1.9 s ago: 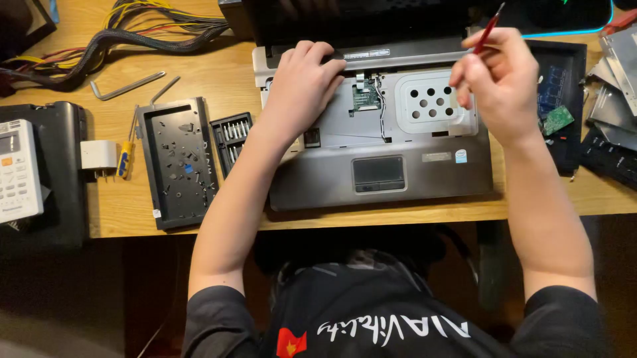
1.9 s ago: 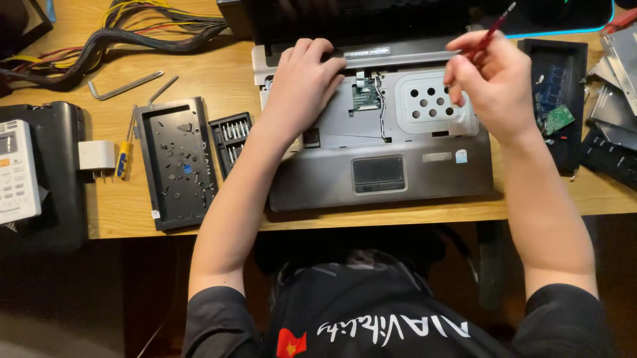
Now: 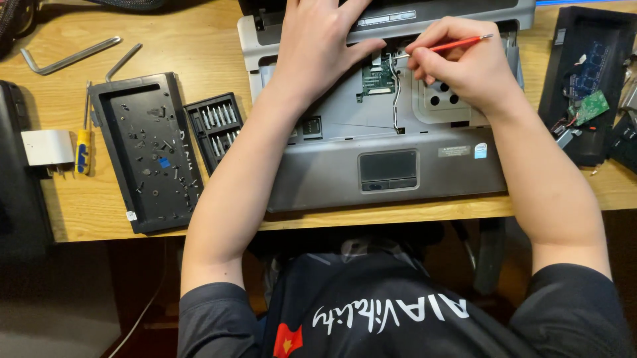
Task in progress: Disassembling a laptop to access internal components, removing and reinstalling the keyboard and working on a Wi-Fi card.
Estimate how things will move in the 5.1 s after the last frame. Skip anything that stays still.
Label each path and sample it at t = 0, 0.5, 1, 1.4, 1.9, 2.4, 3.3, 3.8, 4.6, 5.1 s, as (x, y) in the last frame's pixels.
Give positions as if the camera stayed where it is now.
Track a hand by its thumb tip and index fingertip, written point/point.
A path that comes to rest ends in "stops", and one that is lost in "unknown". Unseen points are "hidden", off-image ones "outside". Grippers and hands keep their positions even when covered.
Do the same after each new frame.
red-handled precision tool: (446, 46) (444, 47) (443, 48) (442, 48) (426, 59) (422, 61) (429, 53) (430, 54) (431, 53) (425, 57)
right hand: (417, 53)/(414, 51) (414, 53)/(412, 50) (413, 56)/(410, 52) (414, 55)/(409, 52) (402, 67)/(396, 60) (400, 69)/(393, 62) (406, 59)/(401, 54) (403, 63)/(401, 57) (406, 62)/(401, 60) (403, 60)/(397, 55)

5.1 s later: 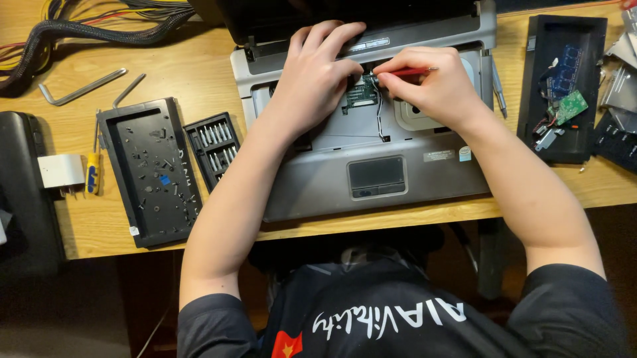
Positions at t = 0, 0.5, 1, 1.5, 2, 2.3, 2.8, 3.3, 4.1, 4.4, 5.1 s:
red-handled precision tool: (403, 73) (404, 72) (398, 79) (407, 63) (402, 57) (403, 55) (403, 56) (410, 60) (404, 63) (407, 65) (413, 63)
left hand: (346, 78)/(353, 72) (343, 79)/(355, 71) (335, 85)/(358, 71) (333, 85)/(359, 70) (331, 85)/(358, 70) (331, 87)/(360, 69) (332, 82)/(362, 68) (334, 82)/(355, 70) (334, 85)/(355, 73) (333, 85)/(357, 73) (327, 82)/(356, 73)
right hand: (383, 77)/(378, 73) (384, 80)/(378, 78) (374, 86)/(369, 79) (385, 68)/(379, 65) (383, 62)/(375, 57) (379, 62)/(373, 58) (378, 63)/(373, 63) (393, 69)/(379, 65) (385, 69)/(376, 71) (388, 68)/(377, 70) (391, 68)/(381, 67)

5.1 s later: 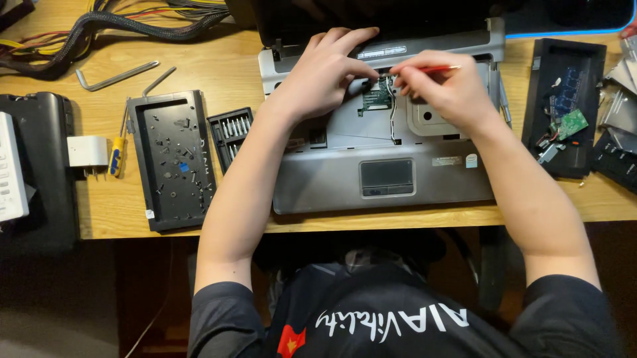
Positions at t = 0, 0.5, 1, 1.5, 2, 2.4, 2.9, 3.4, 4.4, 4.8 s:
red-handled precision tool: (426, 70) (498, 115) (459, 184) (462, 185) outside hidden hidden hidden hidden hidden
black laptop keyboard with ribbon cable: hidden hidden outside outside outside outside outside outside (375, 162) (369, 169)
left hand: (344, 85)/(372, 78) (352, 79)/(368, 57) (375, 197)/(401, 173) (364, 206)/(397, 185) (363, 208)/(390, 192) (367, 205)/(389, 189) (370, 204)/(390, 190) (368, 206)/(391, 190) (371, 202)/(375, 187) (355, 181)/(361, 166)
right hand: (405, 73)/(395, 72) (476, 112)/(467, 110) (447, 182)/(446, 167) (459, 190)/(450, 173) outside outside outside outside (518, 138)/(495, 138) (508, 135)/(485, 137)

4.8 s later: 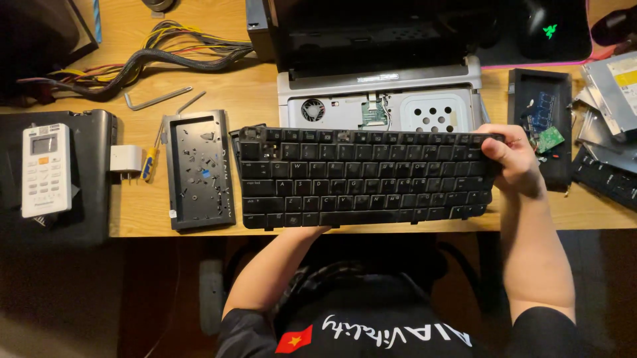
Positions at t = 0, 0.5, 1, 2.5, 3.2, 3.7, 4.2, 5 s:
black laptop keyboard with ribbon cable: (366, 178) (390, 75) (375, 51) (375, 29) (373, 27) (372, 30) stops
left hand: (354, 191)/(360, 176) (373, 154)/(365, 150) (375, 101)/(361, 102) (367, 86)/(363, 70) (369, 85)/(367, 84) (367, 86)/(368, 88) stops
right hand: (490, 145)/(473, 150) (504, 62)/(505, 70) (470, 17)/(475, 23) (447, 46)/(456, 24) (375, 89)/(378, 88) (377, 87)/(379, 92) (375, 90)/(379, 98) (380, 91)/(383, 95)

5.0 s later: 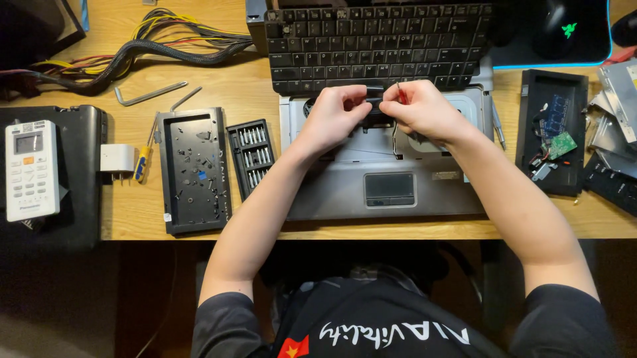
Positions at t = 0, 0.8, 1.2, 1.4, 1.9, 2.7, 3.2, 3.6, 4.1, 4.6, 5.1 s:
red-handled precision tool: (402, 96) (405, 102) (409, 119) (405, 122) (421, 120) (427, 105) (424, 103) (424, 104) (421, 105) (422, 105) (434, 119)
black laptop keyboard with ribbon cable: (377, 48) (377, 56) (366, 79) (366, 84) (365, 87) (367, 87) (369, 93) (371, 95) (371, 97) stops
left hand: (370, 106)/(364, 106) (369, 108)/(366, 106) (363, 107)/(359, 104) (363, 109)/(357, 101) (363, 111)/(360, 102) (364, 114)/(360, 108) (370, 125)/(367, 113) (368, 126)/(366, 115) (368, 124)/(365, 116) stops
right hand: (381, 107)/(384, 110) (385, 110)/(383, 110) (423, 85)/(401, 105) (417, 102)/(405, 115) (406, 127)/(401, 126) (411, 109)/(406, 109) (407, 107)/(403, 108) (407, 108)/(403, 110) (407, 109)/(401, 111) (408, 110)/(402, 110) (409, 113)/(410, 137)

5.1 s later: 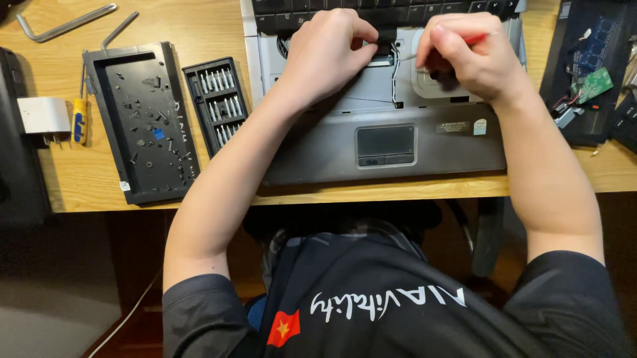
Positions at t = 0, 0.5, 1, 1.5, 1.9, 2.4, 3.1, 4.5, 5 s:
red-handled precision tool: (468, 42) (431, 77) (418, 90) (418, 89) (428, 73) (476, 29) (457, 43) (456, 31) (419, 62)
black laptop keyboard with ribbon cable: (384, 7) (386, 7) (384, 9) (385, 9) (388, 10) (386, 12) outside outside (387, 0)
right hand: (435, 32)/(430, 66) (406, 57)/(395, 49) (410, 72)/(387, 59) (410, 81)/(380, 63) (409, 55)/(399, 52) outside/(427, 20) (467, 6)/(424, 61) (424, 29)/(418, 45) (409, 61)/(402, 61)

